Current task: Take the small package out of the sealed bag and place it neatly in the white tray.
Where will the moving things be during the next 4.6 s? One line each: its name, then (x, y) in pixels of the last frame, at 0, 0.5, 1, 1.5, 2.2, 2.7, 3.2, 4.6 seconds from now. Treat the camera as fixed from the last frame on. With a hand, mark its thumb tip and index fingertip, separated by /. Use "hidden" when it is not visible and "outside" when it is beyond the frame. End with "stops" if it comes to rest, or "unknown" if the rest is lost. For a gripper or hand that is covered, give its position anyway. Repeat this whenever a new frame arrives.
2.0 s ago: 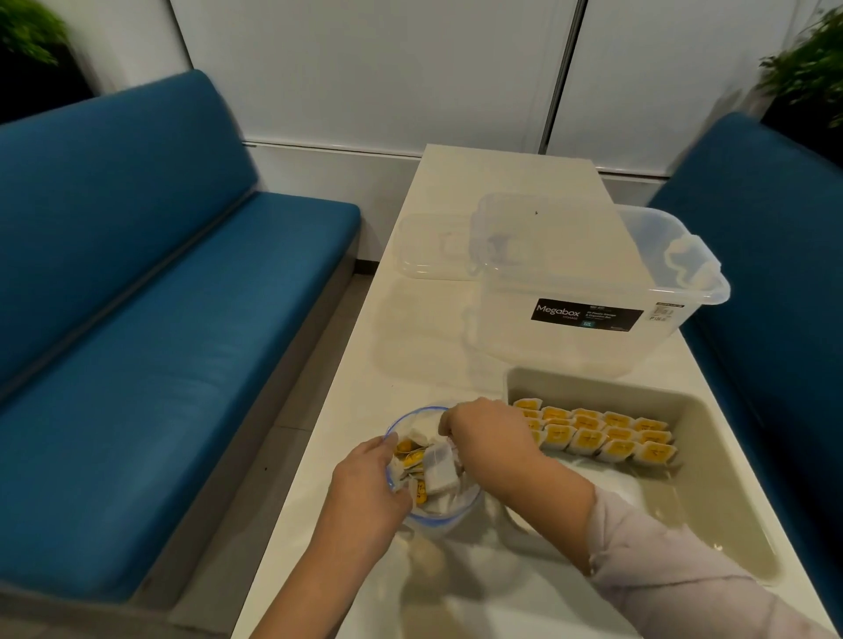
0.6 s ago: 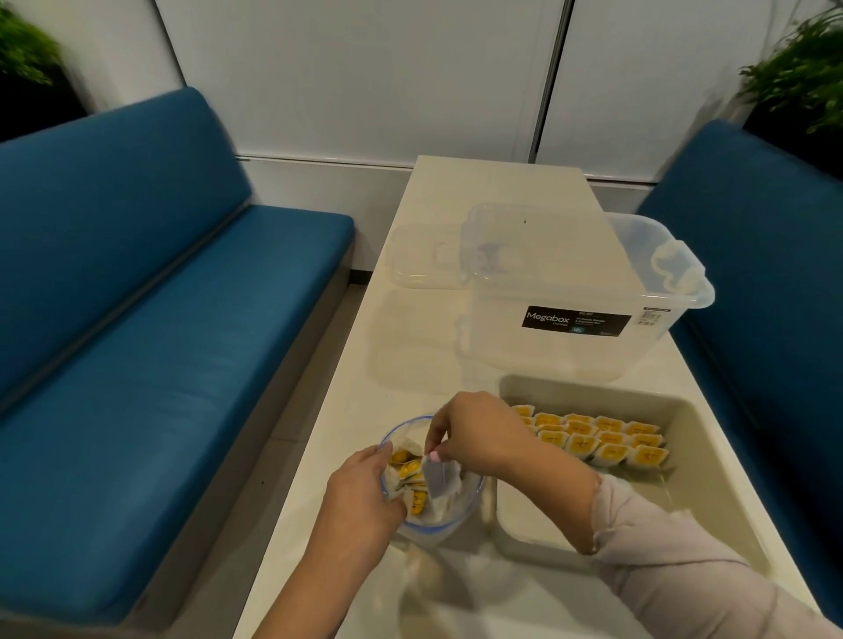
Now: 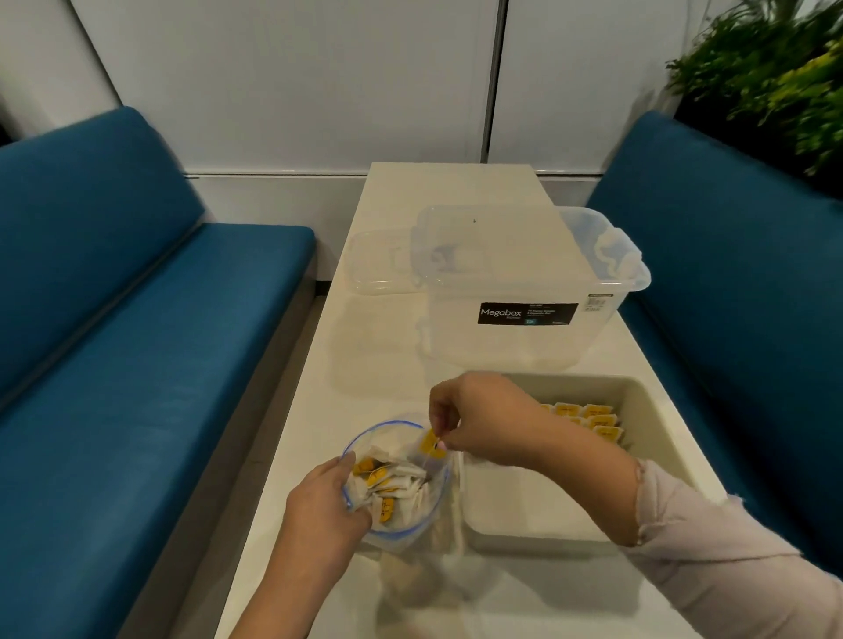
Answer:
small white packet with yellow label: (428, 451) (536, 437) (513, 444) stops
left hand: (366, 509)/(354, 448) (365, 512)/(352, 453) (368, 513)/(353, 451) (368, 510)/(354, 449) (368, 509)/(357, 446) (367, 503)/(359, 443) (369, 506)/(371, 454) (371, 506)/(353, 448)
right hand: (448, 435)/(436, 430) (541, 427)/(532, 424) (532, 431)/(516, 434) (502, 413)/(498, 404) (405, 451)/(398, 452) (394, 442)/(380, 433) (385, 467)/(369, 464) (564, 423)/(562, 424)

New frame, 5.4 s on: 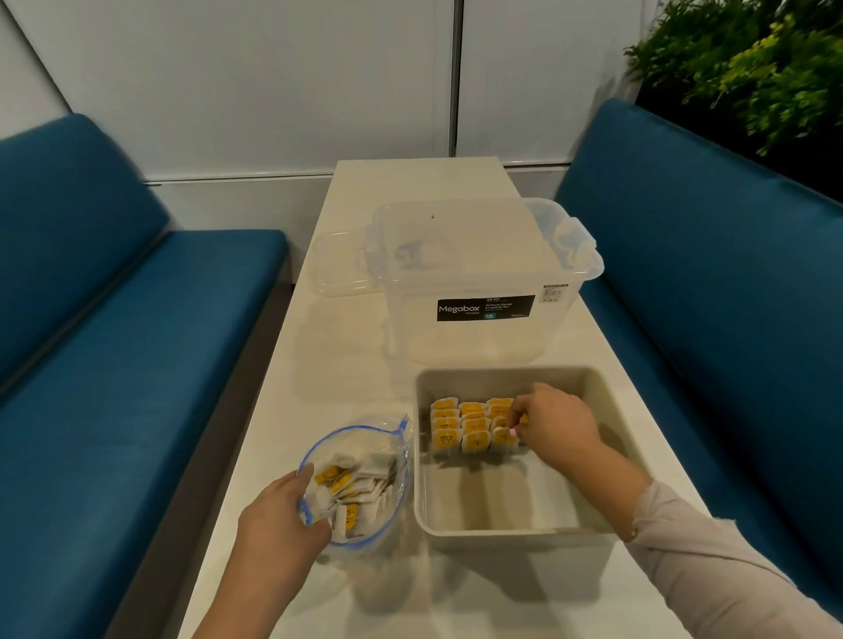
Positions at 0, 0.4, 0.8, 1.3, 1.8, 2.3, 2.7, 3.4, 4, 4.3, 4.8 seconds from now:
clear zip bag with blue seal: (356, 487) (352, 490) (339, 498) (332, 498) (329, 494) (333, 490) (337, 493) (352, 487) (359, 481) stops
small white packet with yellow label: hidden hidden hidden hidden hidden hidden (344, 473) (383, 439) (542, 421) (541, 436) (536, 440)
right hand: (510, 423)/(507, 423) (472, 407)/(471, 396) (377, 457)/(367, 461) (367, 441)/(354, 433) (370, 466)/(354, 447) (338, 478)/(328, 476) (345, 450)/(334, 445) (402, 424)/(404, 422) (554, 407)/(553, 406) (559, 423)/(551, 422) (551, 422)/(543, 422)

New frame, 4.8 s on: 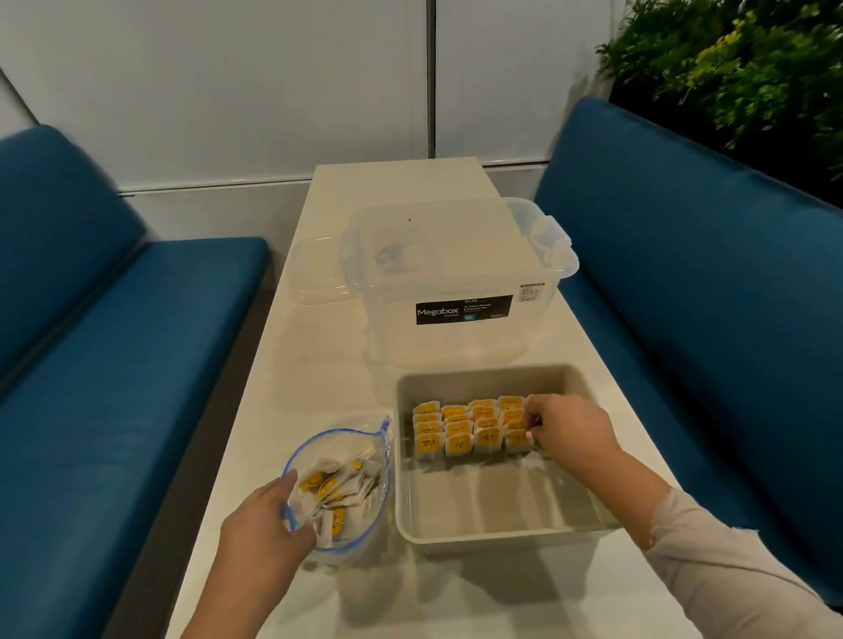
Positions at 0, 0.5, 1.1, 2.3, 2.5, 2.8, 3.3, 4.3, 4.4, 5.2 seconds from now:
small white packet with yellow label: hidden hidden hidden (318, 477) (324, 474) (315, 453) (404, 430) (565, 434) (561, 436) (552, 436)
left hand: (316, 527)/(294, 468) (312, 525)/(302, 470) (308, 519)/(311, 464) (308, 518)/(298, 456) (316, 508)/(304, 452) (267, 449)/(280, 423) (394, 446)/(401, 411) (465, 476)/(469, 426) stops
right hand: (532, 422)/(525, 421) (413, 415)/(410, 407) (327, 485)/(327, 484) (314, 463)/(318, 462) (323, 448)/(321, 455) (327, 418)/(319, 426) (393, 391)/(378, 387) (568, 407)/(562, 408) (567, 406)/(559, 407) (552, 412)/(550, 405)

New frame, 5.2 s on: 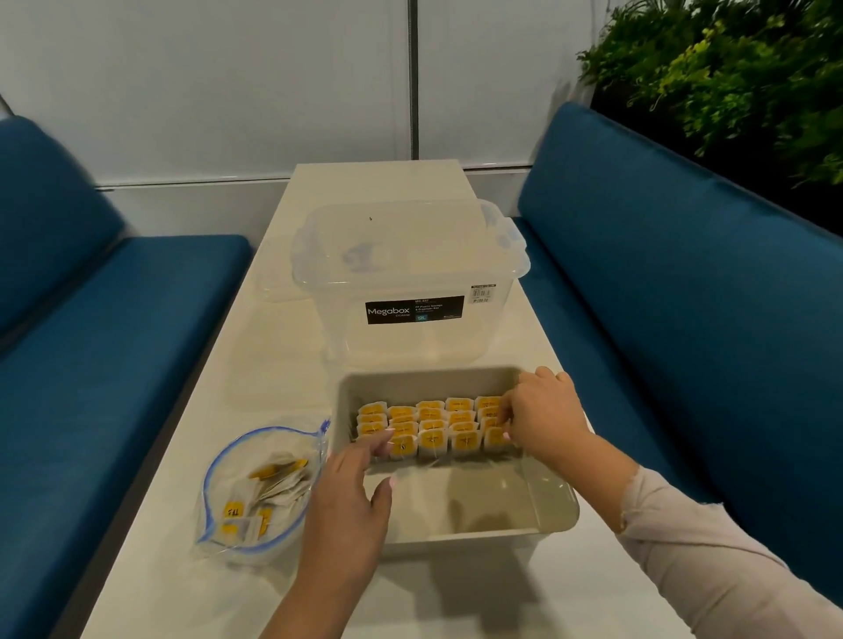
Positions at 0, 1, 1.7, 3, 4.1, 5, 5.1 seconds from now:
small white packet with yellow label: hidden hidden (244, 463) (357, 435) (369, 458) stops
left hand: (395, 475)/(398, 424) (221, 526)/(220, 462) (194, 470)/(185, 447) (330, 484)/(317, 421) (308, 483)/(304, 431) (217, 512)/(227, 444) (216, 512)/(226, 443)
right hand: (497, 414)/(497, 407) (266, 470)/(264, 468) (240, 436)/(260, 449) (362, 403)/(366, 402) (370, 435)/(374, 429) (266, 466)/(264, 461) (266, 462)/(267, 457)

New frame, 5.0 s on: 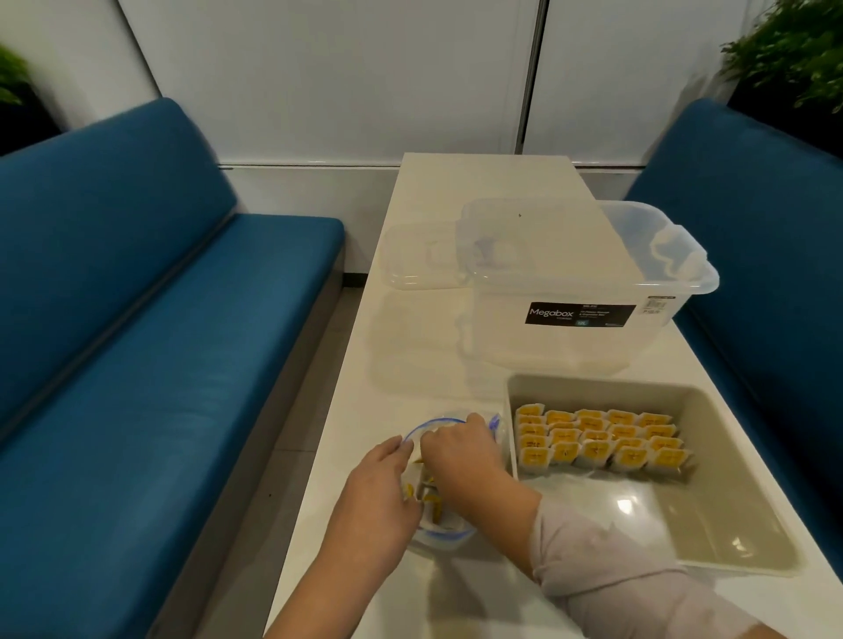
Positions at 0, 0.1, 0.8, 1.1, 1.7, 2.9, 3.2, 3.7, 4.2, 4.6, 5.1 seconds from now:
clear zip bag with blue seal: (443, 485) (442, 486) (442, 484) (465, 482) (465, 482) (465, 482) (465, 482) (451, 484) (440, 482) (465, 483) (465, 483)
small white packet with yellow label: hidden hidden (430, 448) (457, 417) (522, 430) (566, 461) stops
small white packet with yellow label: hidden hidden hidden hidden hidden hidden hidden hidden hidden (447, 420) (476, 422)
left hand: (410, 491)/(411, 427) (409, 491)/(411, 426) (413, 481)/(413, 423) (434, 429)/(425, 407) (514, 443)/(520, 441) (541, 490)/(516, 432) (483, 463)/(490, 428) (420, 486)/(413, 428) (409, 478)/(407, 422) (437, 420)/(453, 423) (461, 409)/(486, 410)
right hand: (438, 452)/(433, 446) (439, 449)/(436, 443) (456, 429)/(450, 428) (461, 428)/(475, 441) (526, 418)/(533, 422) (570, 437)/(566, 435) (570, 439)/(567, 430) (462, 439)/(455, 437) (442, 453)/(461, 463) (452, 400)/(446, 405) (480, 385)/(469, 371)

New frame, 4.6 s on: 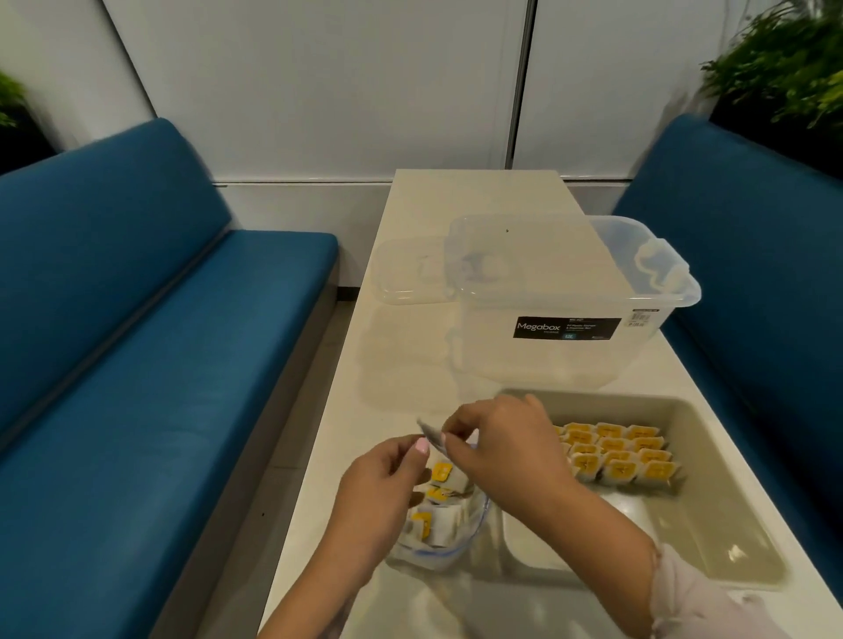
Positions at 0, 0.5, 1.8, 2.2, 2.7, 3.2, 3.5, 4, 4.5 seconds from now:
small white packet with yellow label: (433, 437) (460, 439) (594, 479) stops
small white packet with yellow label: hidden hidden hidden hidden hidden hidden hidden (421, 453) (467, 448)
left hand: (424, 437)/(440, 441) (448, 426)/(472, 427) (528, 510)/(528, 450) (523, 502)/(521, 447) (403, 493)/(412, 443) (394, 505)/(396, 442) (400, 503)/(398, 440) (418, 439)/(425, 462) (459, 449)/(473, 456)
right hand: (438, 417)/(434, 422) (466, 402)/(455, 388) (605, 455)/(601, 455) (595, 459)/(597, 454) (511, 429)/(508, 426) (451, 473)/(444, 473) (450, 466)/(447, 466) (432, 452)/(435, 452) (476, 404)/(461, 384)

